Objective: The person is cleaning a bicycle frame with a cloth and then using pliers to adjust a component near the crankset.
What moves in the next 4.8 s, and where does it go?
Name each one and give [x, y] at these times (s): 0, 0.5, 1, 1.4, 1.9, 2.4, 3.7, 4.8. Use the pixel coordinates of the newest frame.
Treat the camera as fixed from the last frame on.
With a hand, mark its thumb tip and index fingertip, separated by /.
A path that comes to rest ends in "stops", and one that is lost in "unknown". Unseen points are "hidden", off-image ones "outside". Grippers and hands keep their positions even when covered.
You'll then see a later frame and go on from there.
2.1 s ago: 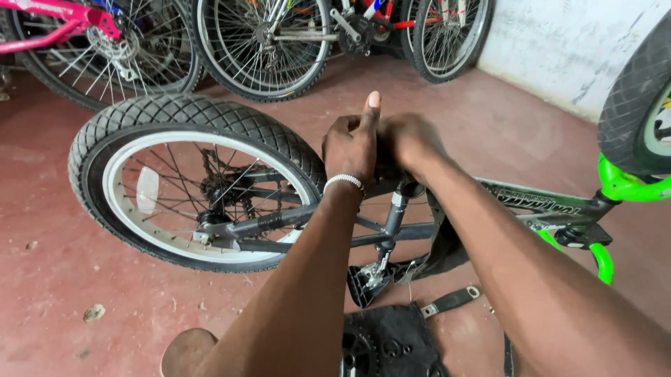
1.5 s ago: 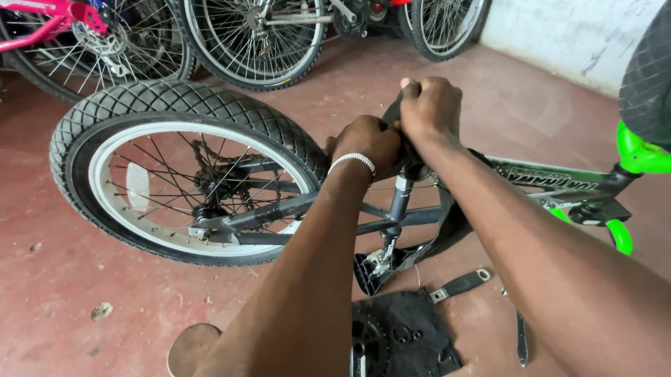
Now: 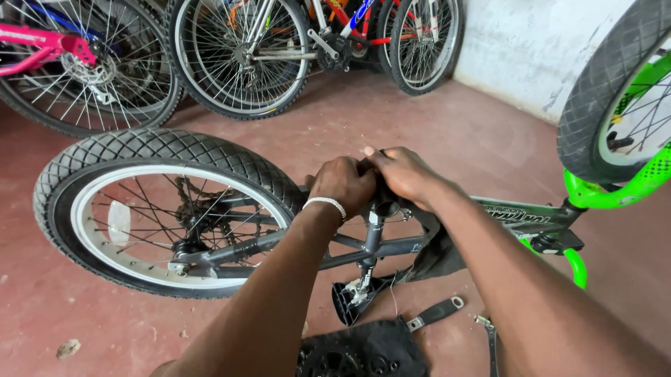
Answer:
dark grey cloth rag: [435, 249] [425, 255] [448, 252] [450, 255] [452, 262] [430, 257] [393, 319] [387, 304]
left hand: [370, 177]/[364, 186] [347, 162]/[349, 162] [354, 161]/[348, 161] [356, 159]/[349, 161] [356, 159]/[350, 159] [357, 161]/[348, 161] [400, 281]/[396, 274] [374, 175]/[368, 192]
right hand: [364, 153]/[368, 176] [378, 152]/[389, 164] [375, 179]/[364, 185] [373, 183]/[366, 188] [361, 185]/[364, 175] [393, 141]/[398, 155] [428, 359]/[418, 369] [373, 250]/[382, 225]

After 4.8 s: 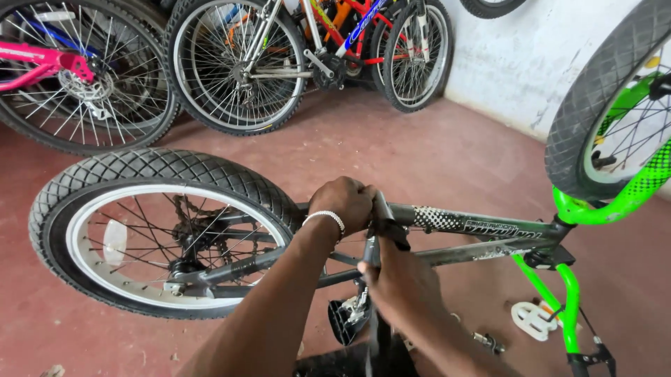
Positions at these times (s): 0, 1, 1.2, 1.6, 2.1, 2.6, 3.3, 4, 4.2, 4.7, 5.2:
dark grey cloth rag: [382, 319] [357, 274] [345, 276] [350, 296] [358, 313] [345, 315] [337, 287] [335, 294] [347, 306] [338, 300] [353, 299]
left hand: [369, 191]/[362, 207] [367, 190]/[360, 194] [367, 189]/[361, 192] [369, 195]/[363, 202] [369, 192]/[364, 205] [366, 200]/[365, 208] [365, 197]/[360, 216] stops
right hand: [367, 265]/[376, 240] [371, 225]/[381, 235] [373, 224]/[384, 239] [374, 236]/[372, 245] [379, 254]/[389, 236] [370, 252]/[373, 256] [360, 237]/[354, 238] [371, 237]/[367, 234] [384, 224]/[391, 227] [371, 228]/[379, 241] [386, 258]/[390, 231]

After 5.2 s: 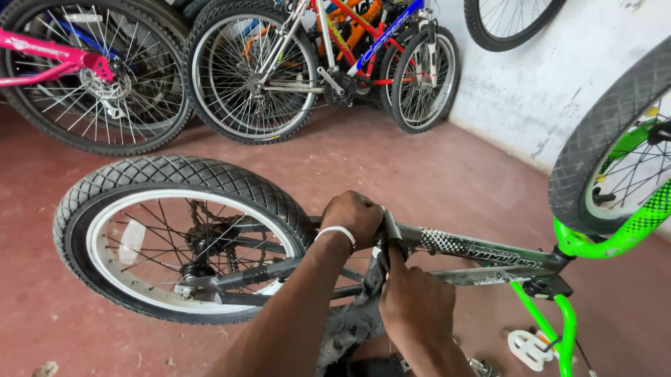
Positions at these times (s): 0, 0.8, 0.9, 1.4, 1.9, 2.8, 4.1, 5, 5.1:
dark grey cloth rag: [356, 314] [336, 316] [338, 322] [349, 319] [355, 312] [375, 326] [343, 340] [343, 334] [342, 333]
left hand: [372, 214]/[369, 229] [367, 213]/[365, 225] [368, 213]/[370, 220] [379, 215]/[378, 209] [376, 205]/[382, 205] [384, 206]/[383, 210] [373, 207]/[380, 204] [380, 212]/[382, 205] [381, 213]/[383, 206]
right hand: [391, 276]/[396, 248] [377, 246]/[380, 253] [379, 246]/[384, 258] [384, 261]/[382, 260] [418, 271]/[395, 275] [419, 264]/[408, 261] [389, 261]/[387, 257] [391, 276]/[390, 241] [391, 271]/[388, 245]

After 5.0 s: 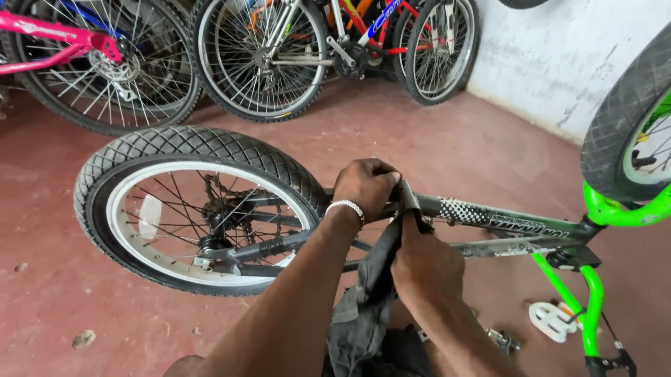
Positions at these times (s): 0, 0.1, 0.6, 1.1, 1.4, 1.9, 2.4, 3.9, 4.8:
dark grey cloth rag: [363, 304] [361, 303] [352, 302] [354, 293] [356, 301] [365, 298] [371, 289] [419, 295] [424, 271]
left hand: [397, 183]/[399, 177] [398, 184]/[400, 178] [391, 179]/[395, 178] [401, 181]/[398, 179] [399, 178]/[399, 178] [405, 174]/[407, 184] [396, 183]/[398, 184] [393, 166]/[390, 182] [397, 176]/[391, 176]
right hand: [409, 247]/[408, 213] [410, 243]/[406, 217] [393, 225]/[399, 222] [402, 216]/[417, 228] [410, 213]/[416, 224] [416, 208]/[426, 220] [399, 245]/[413, 224] [399, 185]/[396, 191] [435, 145]/[435, 151]

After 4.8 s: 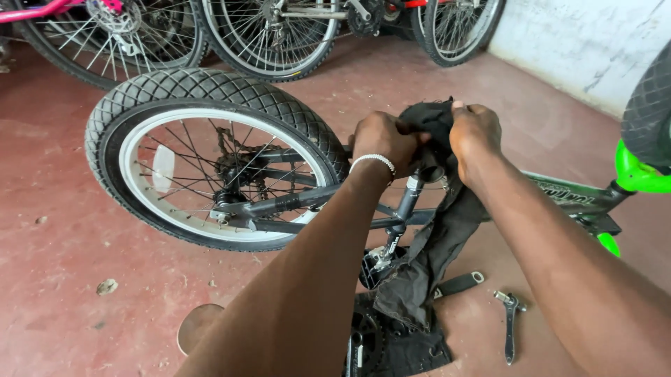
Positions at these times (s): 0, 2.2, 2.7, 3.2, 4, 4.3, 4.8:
dark grey cloth rag: [435, 236] [185, 301] [104, 250] outside outside outside outside
left hand: [414, 135]/[406, 136] [177, 271]/[179, 267] [75, 243]/[99, 249] outside outside outside outside
right hand: [455, 104]/[453, 112] [147, 346]/[182, 287] [85, 249]/[111, 234] unknown

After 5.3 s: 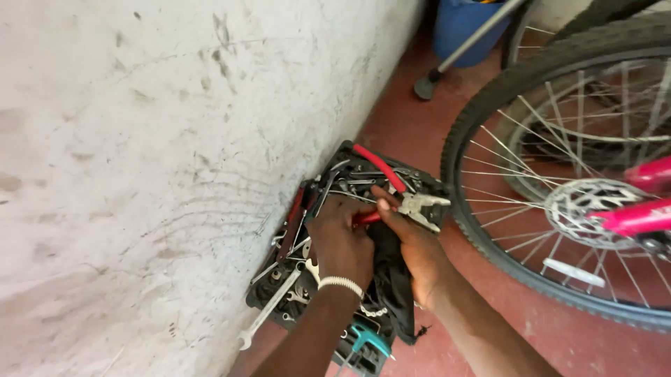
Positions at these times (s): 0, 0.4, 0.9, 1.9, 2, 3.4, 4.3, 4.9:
dark grey cloth rag: [392, 278] [462, 354] outside hidden hidden hidden hidden hidden
red-handled pliers: [392, 196] [472, 279] outside hidden hidden hidden hidden hidden
left hand: [360, 228]/[374, 214] [420, 295]/[428, 282] outside outside outside outside outside unknown
right hand: [373, 211]/[372, 196] [446, 281]/[430, 279] outside unknown

